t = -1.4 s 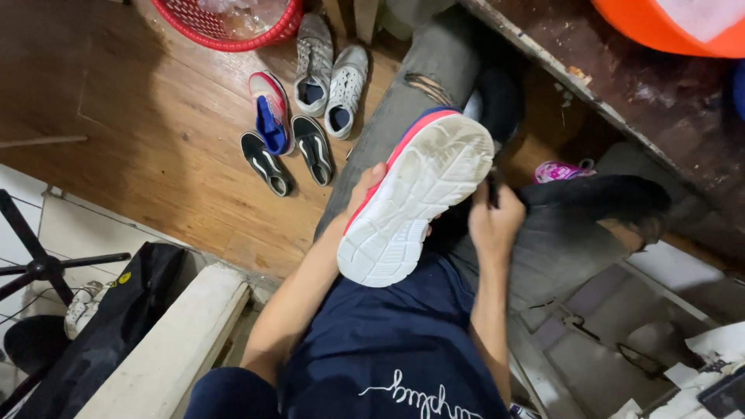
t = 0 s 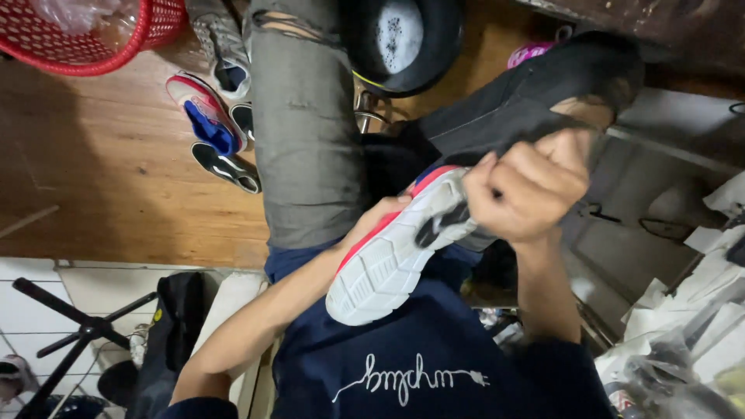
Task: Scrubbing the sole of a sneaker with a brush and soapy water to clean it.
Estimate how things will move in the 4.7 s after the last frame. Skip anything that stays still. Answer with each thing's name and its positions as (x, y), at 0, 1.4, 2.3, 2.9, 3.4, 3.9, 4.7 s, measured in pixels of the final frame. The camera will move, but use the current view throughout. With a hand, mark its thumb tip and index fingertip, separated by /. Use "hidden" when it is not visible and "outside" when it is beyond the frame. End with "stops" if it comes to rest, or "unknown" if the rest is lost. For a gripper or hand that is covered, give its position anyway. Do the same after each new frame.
pink and blue sneaker with white sole: (398, 247) (411, 247) (392, 209) (374, 206) (384, 202) (382, 256) (357, 204)
small black brush with white bristles: (454, 216) (486, 210) (484, 216) (446, 225) (428, 240) (427, 277) (546, 203)
left hand: (423, 178)/(442, 185) (421, 201)/(439, 189) (376, 183)/(398, 154) (336, 192)/(354, 145) (344, 182)/(360, 137) (404, 201)/(432, 210) (326, 163)/(387, 172)
right hand: (507, 142)/(505, 182) (558, 168)/(537, 213) (564, 188)/(547, 220) (523, 183)/(509, 222) (513, 184)/(491, 230) (479, 218)/(486, 244) (620, 159)/(570, 182)

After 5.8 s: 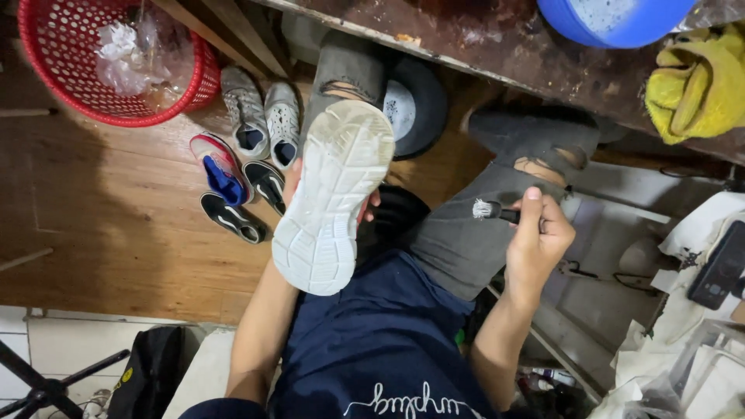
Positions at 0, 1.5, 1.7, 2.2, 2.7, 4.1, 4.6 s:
pink and blue sneaker with white sole: (332, 196) (370, 201) (389, 199) (386, 191) (394, 215) (394, 196) (377, 237)
small black brush with white bristles: (508, 214) (488, 204) (491, 199) (478, 193) (481, 193) (459, 189) (484, 207)
left hand: (310, 167)/(365, 157) (339, 151)/(389, 154) (369, 148)/(410, 158) (385, 141)/(407, 161) (401, 164)/(414, 179) (398, 137)/(418, 159) (374, 177)/(416, 198)
right hand: (534, 190)/(511, 215) (529, 168)/(488, 188) (528, 166)/(486, 184) (513, 159)/(473, 178) (512, 158)/(474, 176) (497, 150)/(468, 174) (549, 158)/(538, 195)

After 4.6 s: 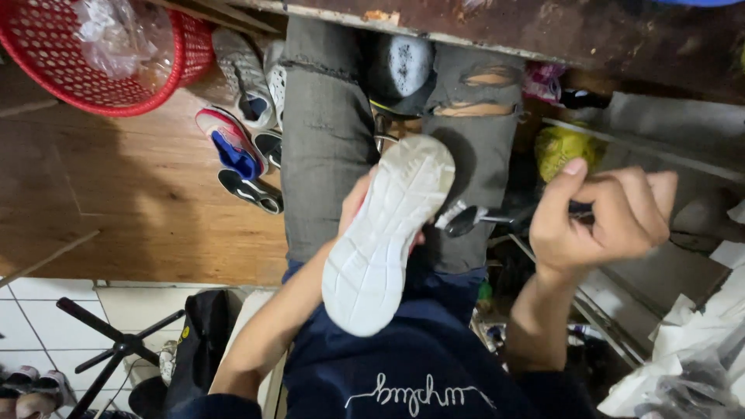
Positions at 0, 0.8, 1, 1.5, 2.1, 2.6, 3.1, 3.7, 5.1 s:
pink and blue sneaker with white sole: (384, 235) (391, 256) (391, 257) (360, 215) (356, 191) (389, 184) (410, 209) (403, 224) (405, 227)
small black brush with white bristles: (498, 216) (454, 238) (474, 230) (527, 208) (491, 162) (518, 162) (487, 213) (489, 215) (447, 236)
left hand: (376, 169)/(426, 187) (382, 171)/(426, 194) (348, 165)/(384, 182) (328, 140)/(363, 152) (323, 128)/(356, 133) (389, 117)/(420, 125) (429, 132)/(446, 144) (421, 156)/(448, 160) (432, 160)/(456, 169)
right hand: (583, 160)/(566, 202) (523, 179)/(520, 214) (546, 173)/(548, 212) (574, 152)/(547, 181) (546, 125)/(508, 159) (569, 137)/(534, 165) (558, 163)/(542, 206) (574, 177)/(562, 217) (531, 190)/(519, 218)

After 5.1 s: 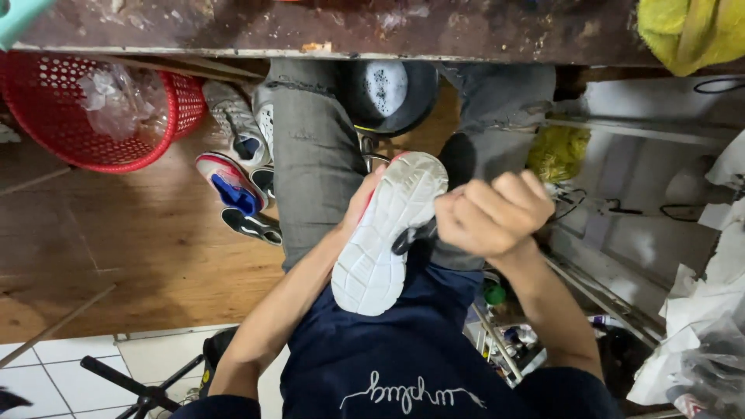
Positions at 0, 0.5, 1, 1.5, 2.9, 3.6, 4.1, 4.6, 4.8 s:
pink and blue sneaker with white sole: (385, 233) (385, 232) (383, 232) (384, 231) (384, 232) (374, 233) (367, 238) (374, 242) (389, 248)
small black brush with white bristles: (419, 233) (417, 232) (425, 218) (446, 200) (424, 227) (455, 210) (467, 204) (430, 238) (430, 244)
left hand: (398, 167)/(424, 172) (403, 169)/(427, 176) (402, 168)/(427, 178) (404, 165)/(427, 176) (408, 166)/(428, 183) (406, 169)/(425, 189) (404, 174)/(423, 195) (410, 170)/(428, 193) (413, 164)/(430, 189)
right hand: (486, 179)/(481, 206) (493, 178)/(485, 209) (500, 167)/(491, 199) (510, 168)/(501, 199) (505, 179)/(497, 214) (529, 171)/(515, 213) (545, 189)/(529, 220) (497, 194)/(488, 227) (489, 195)/(482, 226)

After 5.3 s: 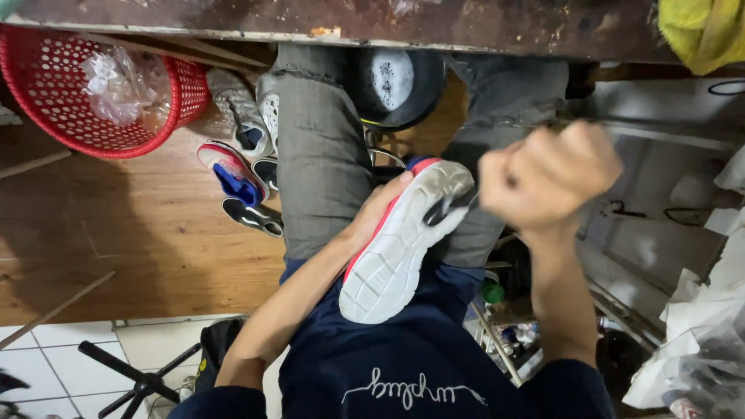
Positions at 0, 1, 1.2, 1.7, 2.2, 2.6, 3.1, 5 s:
pink and blue sneaker with white sole: (400, 240) (403, 245) (399, 243) (403, 246) (400, 241) (397, 238) (392, 238) (348, 225)
small black brush with white bristles: (456, 201) (459, 203) (429, 247) (448, 232) (471, 198) (426, 247) (435, 242) (526, 156)
left hand: (410, 176)/(428, 196) (420, 185)/(398, 221) (420, 186)/(405, 221) (424, 187)/(399, 223) (417, 182)/(408, 217) (415, 163)/(429, 188) (395, 161)/(425, 175) (353, 175)/(388, 174)
right hand: (520, 156)/(520, 194) (521, 160)/(514, 196) (501, 178)/(494, 214) (522, 178)/(521, 217) (542, 157)/(530, 195) (507, 196)/(497, 227) (516, 185)/(514, 230) (589, 100)/(568, 139)

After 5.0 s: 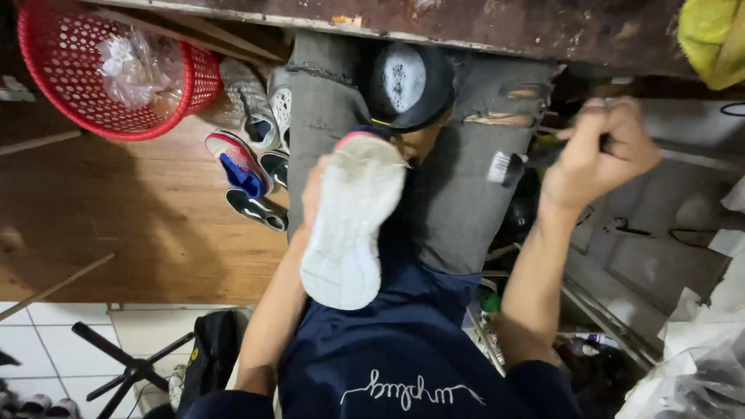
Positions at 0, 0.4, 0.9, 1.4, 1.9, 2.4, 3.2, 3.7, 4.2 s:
pink and blue sneaker with white sole: (350, 220) (307, 232) (324, 247) (336, 248) (328, 233) (353, 221) (382, 234) (392, 241) (396, 242)
small black brush with white bristles: (533, 159) (597, 165) (586, 171) (516, 165) (478, 175) (511, 179) (452, 193) (455, 216) (459, 218)
left hand: (359, 169)/(393, 171) (339, 188)/(375, 190) (352, 204)/(389, 208) (362, 199)/(399, 205) (357, 178)/(394, 187) (352, 153)/(389, 161) (382, 166)/(424, 183) (397, 181)/(428, 196) (401, 184)/(430, 197)
right hand: (599, 107)/(576, 145) (548, 168)/(556, 153) (600, 122)/(541, 147) (490, 127)/(456, 118) (446, 146)/(418, 142) (474, 151)/(470, 153) (492, 141)/(520, 173) (540, 161)/(540, 186) (536, 157)/(539, 192)

